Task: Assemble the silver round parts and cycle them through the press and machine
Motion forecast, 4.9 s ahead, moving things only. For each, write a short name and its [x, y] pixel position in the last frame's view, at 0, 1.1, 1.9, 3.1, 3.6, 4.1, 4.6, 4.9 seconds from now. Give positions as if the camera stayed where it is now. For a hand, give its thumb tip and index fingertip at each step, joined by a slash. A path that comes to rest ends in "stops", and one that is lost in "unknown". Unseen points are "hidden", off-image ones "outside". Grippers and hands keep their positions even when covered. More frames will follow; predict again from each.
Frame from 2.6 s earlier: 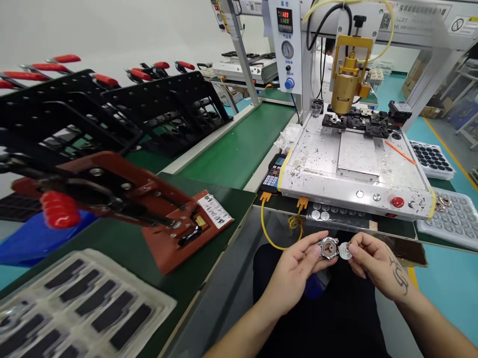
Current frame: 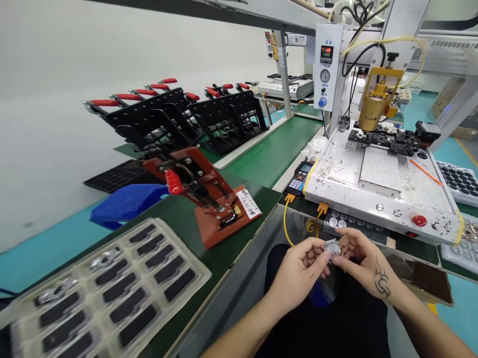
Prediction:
silver watch case: [332, 250] [268, 209] [226, 216] [226, 221] stops
silver round disc: [332, 249] [267, 210] [226, 216] hidden hidden hidden hidden hidden
silver watch case: [228, 220] [228, 220] [159, 244] hidden hidden hidden hidden hidden
silver watch case: [106, 259] [106, 259] [106, 259] [106, 259] [106, 259] [186, 231] [335, 220] [393, 194]
red-handled press lever: [173, 182] [116, 128] [153, 128] hidden [172, 180] stops
left hand: [336, 251]/[332, 254] [79, 115]/[111, 133] [174, 245]/[177, 236] unknown
right hand: [333, 258]/[333, 237] [266, 219]/[264, 207] [223, 220]/[224, 212] unknown

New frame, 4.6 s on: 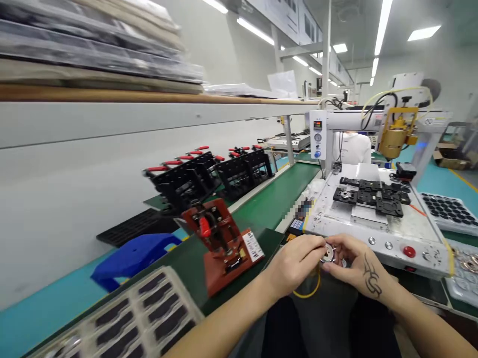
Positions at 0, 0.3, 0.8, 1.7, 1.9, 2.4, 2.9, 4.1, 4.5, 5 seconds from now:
silver watch case: [346, 195] [346, 195] [346, 192] [316, 206] [311, 232] [341, 271] [338, 277] [330, 285] [331, 291] [332, 291]
silver watch case: [328, 253] [375, 225] [396, 211] [345, 179] stops
left hand: [321, 259]/[330, 255] [344, 202]/[348, 193] [344, 197]/[344, 191] [318, 216]/[316, 201] [314, 238]/[312, 223] [340, 284]/[344, 271] [336, 290]/[340, 276] [327, 282]/[334, 275] [326, 286]/[334, 278] [327, 286]/[335, 278]
right hand: [323, 266]/[322, 247] [372, 232]/[372, 220] [394, 218]/[394, 208] [350, 189]/[350, 190] [414, 216]/[416, 217] [356, 268]/[349, 266] [345, 274]/[339, 276] [355, 288]/[362, 301] [355, 287]/[363, 302] [351, 286]/[358, 302]

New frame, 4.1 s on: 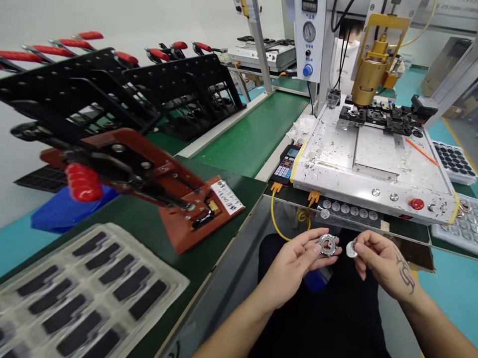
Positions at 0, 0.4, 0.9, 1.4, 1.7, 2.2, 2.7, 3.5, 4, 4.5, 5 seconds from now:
silver watch case: [202, 219] [202, 219] [202, 219] [202, 219] [202, 219] [202, 219] [202, 219] [202, 219] [190, 221] [162, 228] hidden
silver round disc: hidden hidden hidden hidden hidden hidden hidden hidden [181, 224] [160, 229] outside
silver watch case: [327, 245] [329, 251] [329, 252] [331, 254] [331, 253] [326, 253] [312, 247] [260, 215] [212, 206] [199, 211] [197, 224]
silver round disc: [352, 249] [351, 251] [349, 252] [333, 256] [332, 256] [326, 251] [312, 245] [258, 215] [213, 206] [201, 210] [176, 229]
red-handled press lever: [84, 183] [84, 183] [84, 183] [84, 183] [84, 183] [84, 183] [84, 183] [98, 179] [76, 183] stops
left hand: [325, 245]/[331, 231] [324, 249]/[331, 234] [325, 250]/[332, 235] [331, 255]/[336, 236] [331, 256]/[336, 238] [329, 260]/[331, 230] [319, 253]/[310, 252] [87, 152]/[41, 209] [170, 226]/[169, 231] [170, 233]/[171, 227] unknown
right hand: [355, 244]/[358, 253] [355, 244]/[361, 255] [352, 245]/[357, 258] [338, 250]/[344, 260] [337, 250]/[343, 260] [331, 254]/[328, 247] [314, 252]/[314, 243] [261, 223]/[255, 204] [222, 214]/[217, 204] [200, 215]/[206, 209] [133, 133]/[171, 162]

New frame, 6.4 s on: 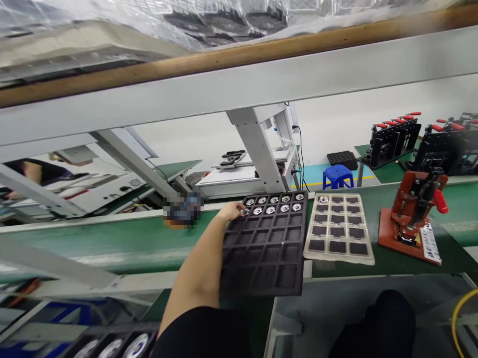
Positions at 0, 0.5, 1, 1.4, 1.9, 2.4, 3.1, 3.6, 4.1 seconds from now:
silver watch case: [323, 199] [323, 199] [372, 207] outside hidden hidden hidden hidden hidden
left hand: [247, 212]/[245, 209] [315, 195]/[313, 193] [372, 209]/[368, 209] outside unknown

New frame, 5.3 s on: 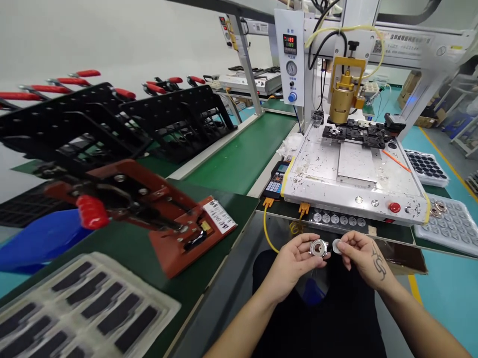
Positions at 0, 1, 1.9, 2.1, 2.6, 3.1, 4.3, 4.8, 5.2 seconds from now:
silver watch case: [319, 249] [318, 258] [324, 266] [324, 266] [325, 267] stops
silver round disc: [337, 246] [336, 255] [346, 264] [346, 265] [347, 264] [347, 266] [352, 269] [351, 267] [349, 264]
left hand: [326, 260]/[319, 239] [314, 256]/[320, 244] [331, 281]/[325, 252] [330, 282]/[325, 254] [331, 282]/[326, 254] [334, 285]/[328, 255] [335, 288]/[329, 257] [335, 289]/[329, 257] [335, 282]/[329, 254]
right hand: [338, 242]/[341, 247] [342, 249]/[347, 260] [357, 261]/[358, 274] [357, 261]/[359, 273] [357, 260]/[360, 272] [357, 261]/[360, 273] [362, 264]/[364, 276] [361, 262]/[363, 273] [358, 260]/[361, 271]

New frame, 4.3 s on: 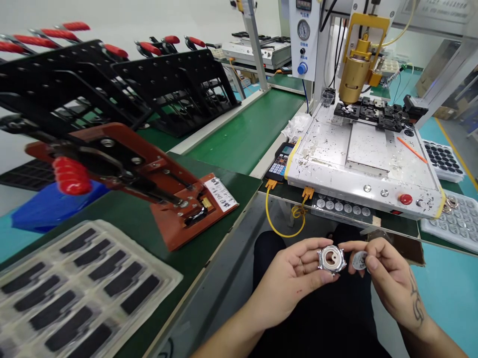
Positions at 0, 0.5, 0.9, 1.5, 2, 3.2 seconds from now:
silver watch case: [332, 260] [332, 259] [331, 256] [331, 254] [332, 252] [330, 247]
silver round disc: [360, 261] [359, 259] [356, 255] [352, 249] [339, 254] [330, 246]
left hand: [338, 278]/[333, 245] [338, 278]/[333, 245] [338, 271]/[333, 242] [325, 250]/[333, 238] [328, 251]/[335, 237] [333, 256]/[336, 238]
right hand: [368, 255]/[368, 267] [367, 253]/[368, 265] [363, 250]/[365, 261] [358, 244]/[359, 255] [344, 248]/[347, 259] [335, 247]/[341, 257]

